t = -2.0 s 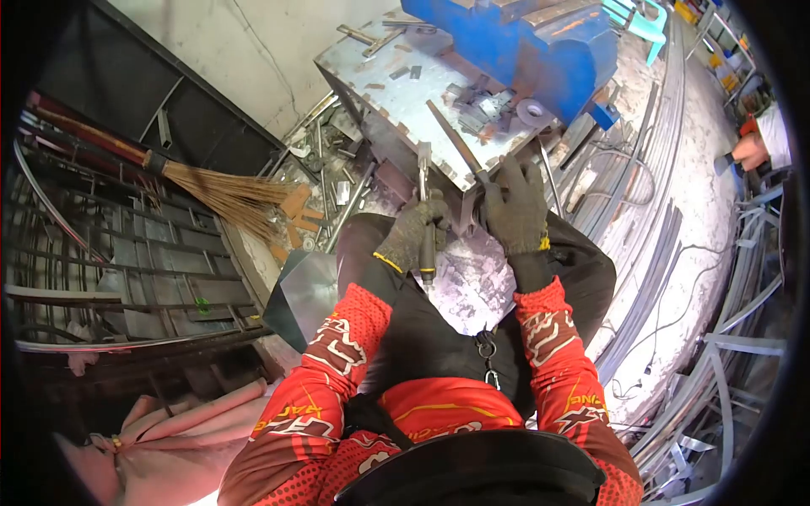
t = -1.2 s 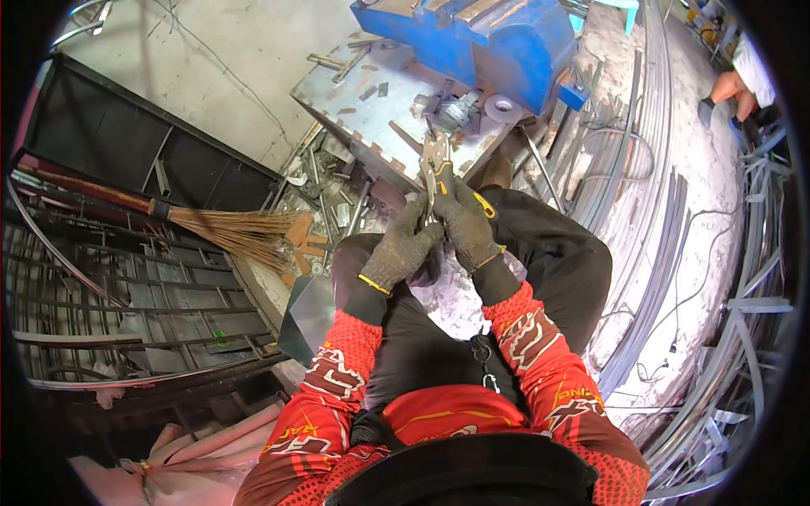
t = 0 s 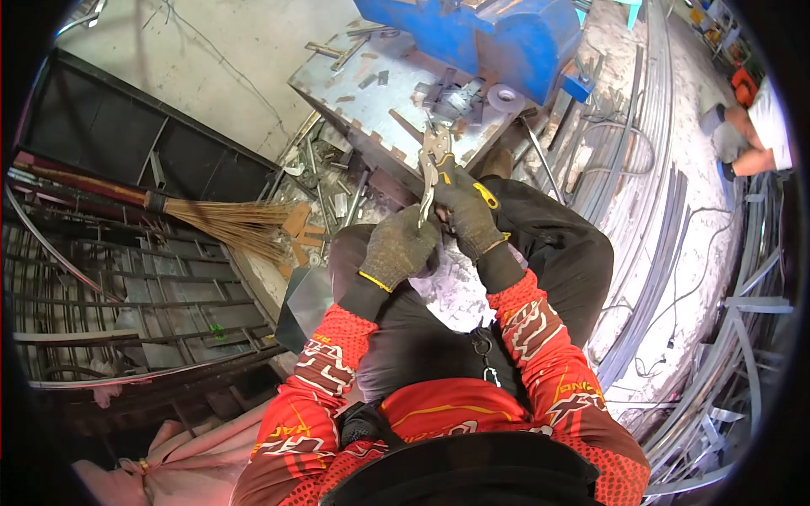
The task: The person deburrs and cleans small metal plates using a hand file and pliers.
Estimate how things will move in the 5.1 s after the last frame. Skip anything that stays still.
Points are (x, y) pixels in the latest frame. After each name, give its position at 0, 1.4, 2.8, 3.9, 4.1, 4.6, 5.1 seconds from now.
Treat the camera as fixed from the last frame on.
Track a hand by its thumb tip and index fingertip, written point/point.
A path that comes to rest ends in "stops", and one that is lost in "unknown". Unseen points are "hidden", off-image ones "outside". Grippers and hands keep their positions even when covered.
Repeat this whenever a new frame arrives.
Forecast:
locking pliers: (434, 175) (514, 181) (463, 204) (450, 201) stops
left hand: (434, 225)/(427, 218) (432, 136)/(418, 107) (432, 122)/(439, 107) (423, 138)/(425, 140) (427, 144)/(427, 146) stops
right hand: (436, 188)/(434, 187) (513, 225)/(492, 172) (441, 243)/(443, 200) (441, 248)/(440, 221) (441, 250)/(440, 220) (442, 249)/(444, 218) (446, 247)/(449, 214)

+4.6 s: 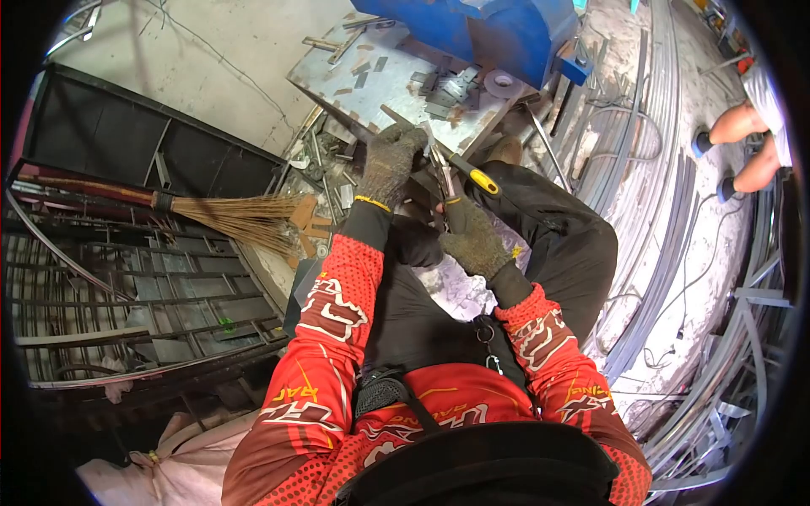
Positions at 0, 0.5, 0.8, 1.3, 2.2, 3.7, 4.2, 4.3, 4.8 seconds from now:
locking pliers: (447, 192) (448, 192) (450, 192) (456, 191) (449, 197) (455, 195) (450, 198) (452, 198) (447, 210)
small metal plate: (427, 133) (427, 137) (435, 140) (442, 142) (430, 154) (436, 147) (433, 149) (436, 149) (423, 160)
left hand: (421, 133)/(424, 133) (423, 138)/(423, 135) (422, 145)/(424, 143) (432, 150)/(436, 152) (415, 156)/(423, 161) (463, 276)/(465, 237) (486, 282)/(476, 237) (482, 283)/(470, 238) (471, 272)/(478, 250)
right hand: (441, 238)/(443, 206) (446, 235)/(448, 202) (445, 236)/(452, 188) (444, 225)/(455, 181) (447, 234)/(449, 197) (444, 231)/(451, 185) (437, 223)/(452, 182) (434, 225)/(453, 179) (431, 228)/(455, 188)

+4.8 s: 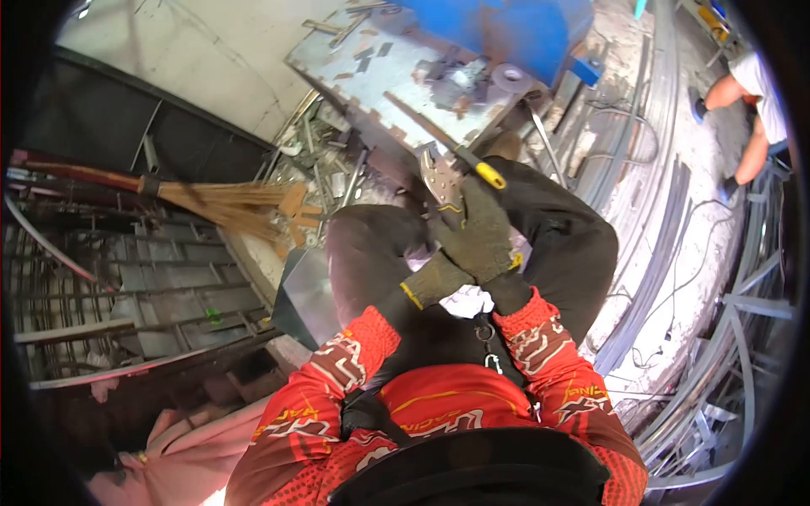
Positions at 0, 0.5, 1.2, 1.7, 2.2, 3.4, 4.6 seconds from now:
hand file with yellow and black handle: (447, 139) (447, 139) (447, 139) (447, 139) (447, 139) (468, 195) (475, 192)
locking pliers: (449, 202) (442, 212) (446, 215) (457, 209) (409, 195) (391, 190) (400, 192)
small metal plate: (427, 151) (397, 174) (422, 156) (468, 153) (453, 160) (435, 170) (448, 179)
left hand: (469, 267)/(476, 245) (461, 256)/(479, 244) (465, 269)/(481, 246) (464, 256)/(454, 222) (388, 226)/(390, 193) (374, 218)/(366, 192) (379, 211)/(383, 197)
right hand: (435, 221)/(461, 181) (443, 223)/(456, 173) (425, 234)/(458, 178) (428, 223)/(437, 203) (490, 195)/(500, 165) (501, 264)/(503, 224) (501, 262)/(509, 226)

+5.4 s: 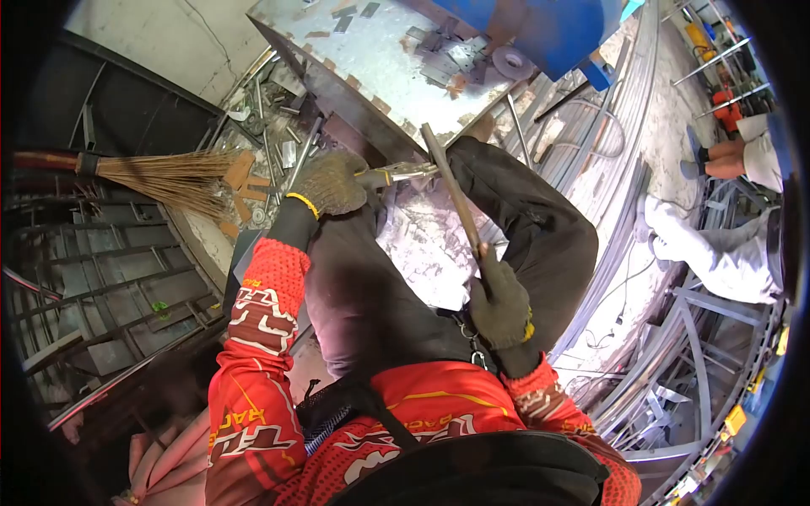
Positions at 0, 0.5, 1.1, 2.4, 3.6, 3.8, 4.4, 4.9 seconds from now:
hand file with yellow and black handle: (462, 209) (464, 195) (462, 207) (434, 153) (437, 157) (443, 157) (465, 176) (453, 165)
right hand: (478, 278)/(491, 235) (482, 267)/(495, 225) (480, 279)/(489, 236) (464, 222)/(463, 177) (484, 217)/(475, 174) (491, 212)/(480, 174) (512, 227)/(502, 191) (507, 212)/(490, 180)

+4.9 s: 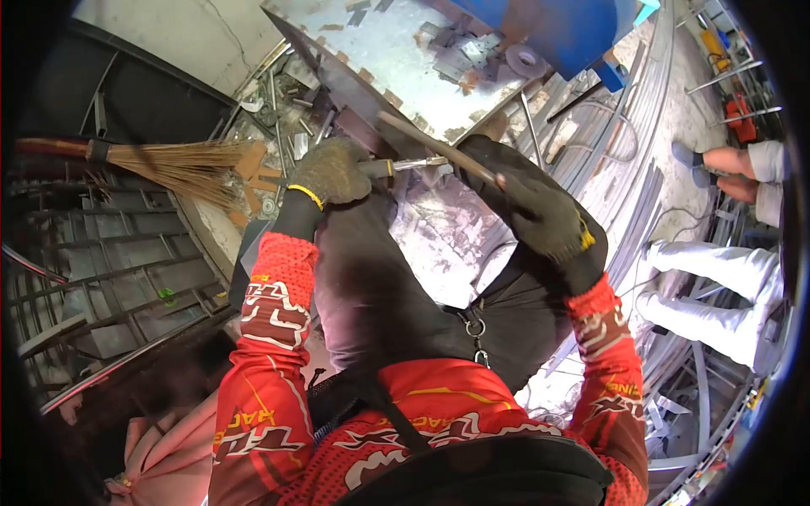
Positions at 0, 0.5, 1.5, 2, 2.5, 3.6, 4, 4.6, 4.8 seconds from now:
hand file with yellow and black handle: (463, 161) (454, 158) (435, 133) (431, 135) (439, 137) (439, 133) (461, 173) (484, 157) (469, 179)
right hand: (516, 211)/(500, 177) (506, 206)/(490, 171) (478, 193)/(473, 153) (480, 198)/(472, 155) (482, 197)/(474, 156) (474, 197)/(470, 156) (488, 235)/(489, 197) (505, 232)/(518, 192) (497, 252)/(503, 209)

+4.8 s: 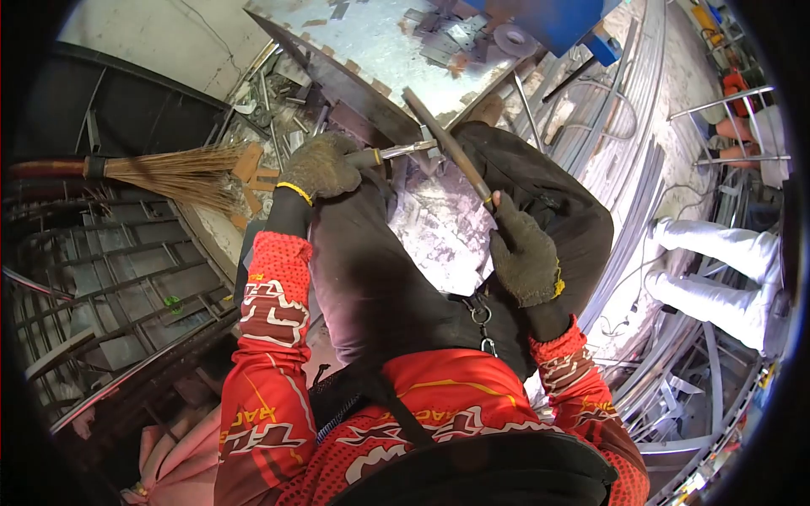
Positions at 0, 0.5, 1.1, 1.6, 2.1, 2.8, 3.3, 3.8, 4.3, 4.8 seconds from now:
hand file with yellow and black handle: (463, 163) (460, 172) (462, 175) (469, 170) (487, 128) (481, 151) (482, 147) (484, 140) (485, 143) (488, 146)
locking pliers: (373, 157) (376, 159) (378, 162) (379, 162) (372, 158) (374, 161) (351, 171) (365, 169) (383, 175) (408, 187)
small metal plate: (430, 143) (431, 149) (432, 154) (435, 156) (428, 140) (429, 141) (419, 144) (412, 110) (423, 124) (412, 133)
left hand: (352, 177)/(349, 156) (353, 176)/(351, 157) (357, 173)/(356, 153) (355, 181)/(354, 158) (352, 178)/(352, 148) (364, 174)/(353, 157) (360, 193)/(333, 164) (384, 191)/(346, 172) (387, 195)/(374, 164) (427, 182)/(422, 193)
right hand: (498, 236)/(500, 192) (487, 246)/(489, 203) (494, 246)/(493, 205) (511, 231)/(501, 188) (499, 175)/(510, 135) (498, 210)/(508, 177) (496, 215)/(508, 181) (498, 212)/(511, 178) stops

